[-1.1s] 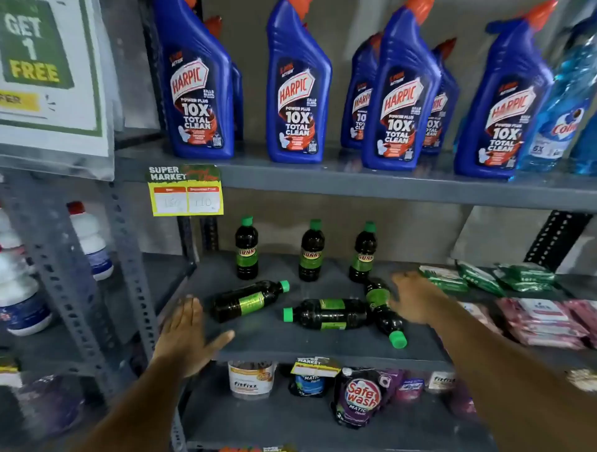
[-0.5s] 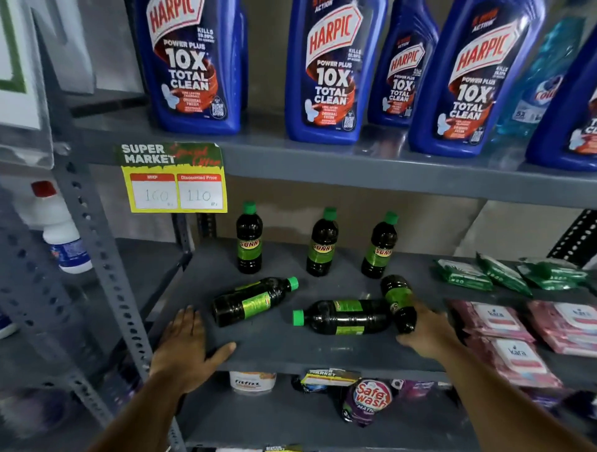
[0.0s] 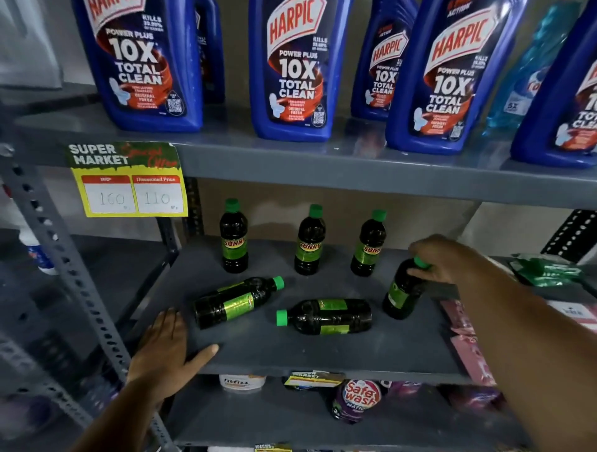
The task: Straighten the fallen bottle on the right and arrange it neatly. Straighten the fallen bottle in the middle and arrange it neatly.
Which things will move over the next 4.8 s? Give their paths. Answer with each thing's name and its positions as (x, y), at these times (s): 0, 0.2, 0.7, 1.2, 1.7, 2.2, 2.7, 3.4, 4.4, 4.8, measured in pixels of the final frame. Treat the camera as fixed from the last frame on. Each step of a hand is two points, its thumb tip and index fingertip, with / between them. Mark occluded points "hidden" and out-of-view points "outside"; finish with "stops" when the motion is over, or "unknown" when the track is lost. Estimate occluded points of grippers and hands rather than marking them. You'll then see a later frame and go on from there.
dark Sunny bottle with green cap: (326, 317) (326, 317) (326, 317) (326, 317) (326, 317) (319, 295) (329, 287) (322, 283) stops
dark Sunny bottle with green cap: (236, 301) (236, 301) (236, 301) (236, 301) (236, 301) (236, 301) (236, 301) (236, 301) (209, 288) (190, 277)
right hand: (408, 257)/(411, 257) (402, 242)/(412, 254) (394, 272)/(411, 263) (388, 294)/(409, 273) (337, 331)/(354, 286) (323, 318)/(325, 281) (311, 311)/(336, 281) (301, 308)/(336, 282) (219, 285)/(215, 256) (170, 279)/(186, 245)

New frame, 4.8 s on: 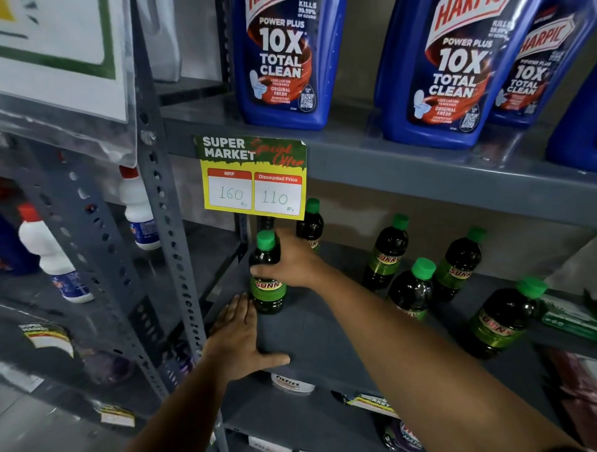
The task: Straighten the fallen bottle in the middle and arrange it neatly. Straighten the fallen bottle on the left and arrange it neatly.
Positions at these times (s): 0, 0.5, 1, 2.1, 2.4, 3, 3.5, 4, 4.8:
dark Sunny bottle with green cap: (502, 320) (502, 320) (502, 320) (502, 320) (502, 320) (502, 320) (503, 317) (497, 321) (509, 358)
dark Sunny bottle with green cap: (409, 296) (409, 296) (409, 296) (409, 296) (405, 301) (401, 326) (397, 330) stops
dark Sunny bottle with green cap: (268, 274) (280, 273) (284, 277) (281, 303) stops
left hand: (289, 355)/(249, 292) (290, 358)/(248, 291) (273, 378)/(250, 290) (275, 373)/(251, 289) (276, 374)/(252, 288) (275, 375)/(252, 290) stops
right hand: (252, 273)/(267, 241) (269, 294)/(285, 254) (282, 309)/(289, 273) (364, 334)/(417, 319) (378, 322)/(411, 304) (370, 357)/(402, 332) (465, 322)/(529, 321) (465, 336)/(505, 326) (466, 379)/(508, 365)

